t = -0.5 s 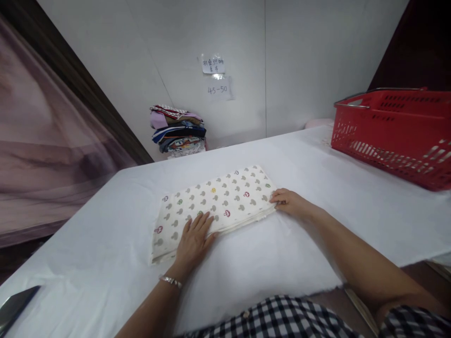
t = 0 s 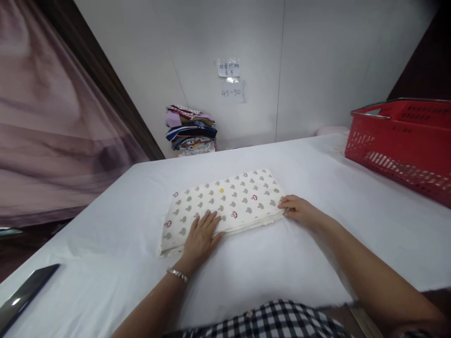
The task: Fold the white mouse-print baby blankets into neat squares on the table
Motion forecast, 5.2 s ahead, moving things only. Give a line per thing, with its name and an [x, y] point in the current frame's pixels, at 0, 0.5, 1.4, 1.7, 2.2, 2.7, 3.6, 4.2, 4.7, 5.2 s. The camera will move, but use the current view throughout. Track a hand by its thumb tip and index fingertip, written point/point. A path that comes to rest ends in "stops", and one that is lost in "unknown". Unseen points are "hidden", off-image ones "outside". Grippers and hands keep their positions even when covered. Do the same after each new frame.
left hand: [221, 233]/[221, 217] [222, 234]/[221, 218] [222, 234]/[221, 218] [222, 234]/[221, 218] [222, 234]/[221, 217] [243, 226]/[245, 216] [277, 201]/[275, 207] [277, 201]/[278, 205] [280, 201]/[278, 210] [291, 211]/[283, 207]
right hand: [286, 214]/[278, 209] [285, 214]/[278, 209] [285, 214]/[279, 210] [285, 214]/[279, 209] [286, 208]/[279, 204] [293, 197]/[291, 201] [287, 206]/[292, 210] [287, 204]/[290, 207] [283, 201]/[287, 207] [287, 204]/[291, 207]

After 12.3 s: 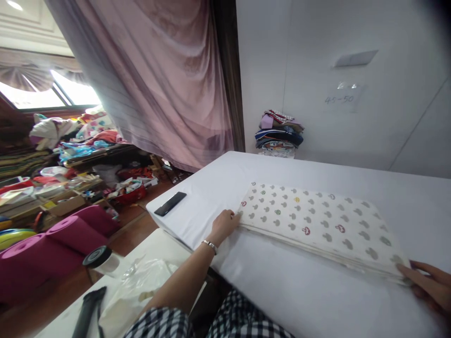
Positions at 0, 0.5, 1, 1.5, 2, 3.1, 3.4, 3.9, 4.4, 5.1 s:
white mouse-print baby blanket: [304, 222] [305, 219] [304, 218] [298, 216] [295, 216] [294, 216] [295, 216] [296, 217] [296, 216] [287, 211]
left hand: [239, 215]/[235, 218] [240, 215]/[236, 215] [239, 215]/[236, 207] [239, 214]/[236, 206] [240, 213]/[236, 206] [238, 216]/[236, 208] [237, 217]/[237, 208] [237, 216]/[236, 208] [238, 213]/[235, 206] [234, 203]/[231, 195]

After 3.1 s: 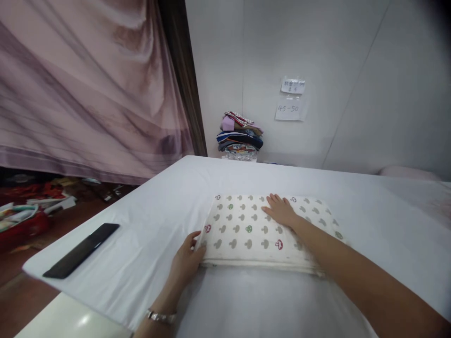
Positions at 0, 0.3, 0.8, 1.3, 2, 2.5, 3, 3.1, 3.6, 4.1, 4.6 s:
white mouse-print baby blanket: [266, 230] [267, 230] [269, 231] [269, 232] [260, 228] [248, 232] [245, 234] [246, 233] [250, 234] stops
left hand: [202, 246]/[200, 234] [202, 248]/[201, 234] [202, 247]/[200, 234] [203, 243]/[198, 231] [196, 232]/[191, 219] [188, 230]/[180, 223] [332, 314]/[338, 284] [329, 303]/[339, 279] [302, 253]/[300, 228] [321, 290]/[334, 264] [317, 287]/[323, 258]

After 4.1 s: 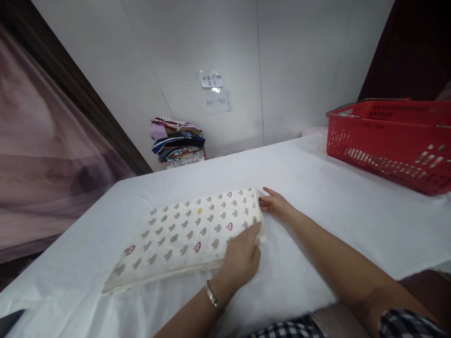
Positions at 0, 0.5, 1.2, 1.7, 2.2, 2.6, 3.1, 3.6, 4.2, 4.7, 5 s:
left hand: [250, 246]/[257, 222] [248, 246]/[250, 222] [257, 252]/[261, 228] [261, 255]/[265, 233] [258, 252]/[261, 229] [261, 256]/[265, 234] stops
right hand: [261, 198]/[264, 189] [259, 207]/[258, 191] [263, 213]/[259, 193] [266, 219]/[263, 195] [266, 231]/[262, 201] [270, 229]/[269, 202] [257, 198]/[262, 182] [259, 192]/[255, 186] [261, 191]/[254, 192] [259, 191]/[254, 194] [266, 188]/[262, 190]

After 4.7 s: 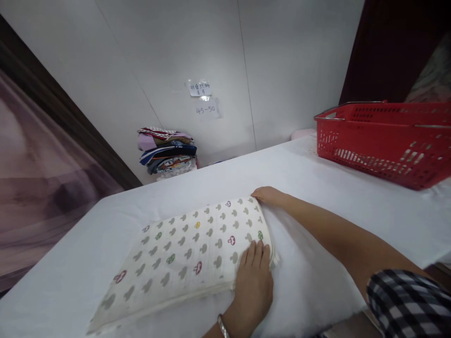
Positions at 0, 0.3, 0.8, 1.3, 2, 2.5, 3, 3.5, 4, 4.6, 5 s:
white mouse-print baby blanket: [192, 253] [195, 250] [195, 252] [200, 251] [210, 255] [210, 250] [214, 246] [206, 251] [202, 257] [231, 241] [238, 237]
left hand: [265, 271]/[268, 248] [265, 272]/[267, 248] [265, 272]/[270, 249] [274, 274]/[272, 251] [174, 280]/[165, 264] [148, 280]/[141, 271] [132, 271]/[128, 276] [130, 266]/[129, 269] [163, 227]/[163, 217] [213, 236]/[211, 224] [218, 245]/[211, 228]
right hand: [256, 198]/[252, 202] [263, 195]/[259, 197] [267, 193]/[260, 191] [240, 215]/[238, 201] unknown

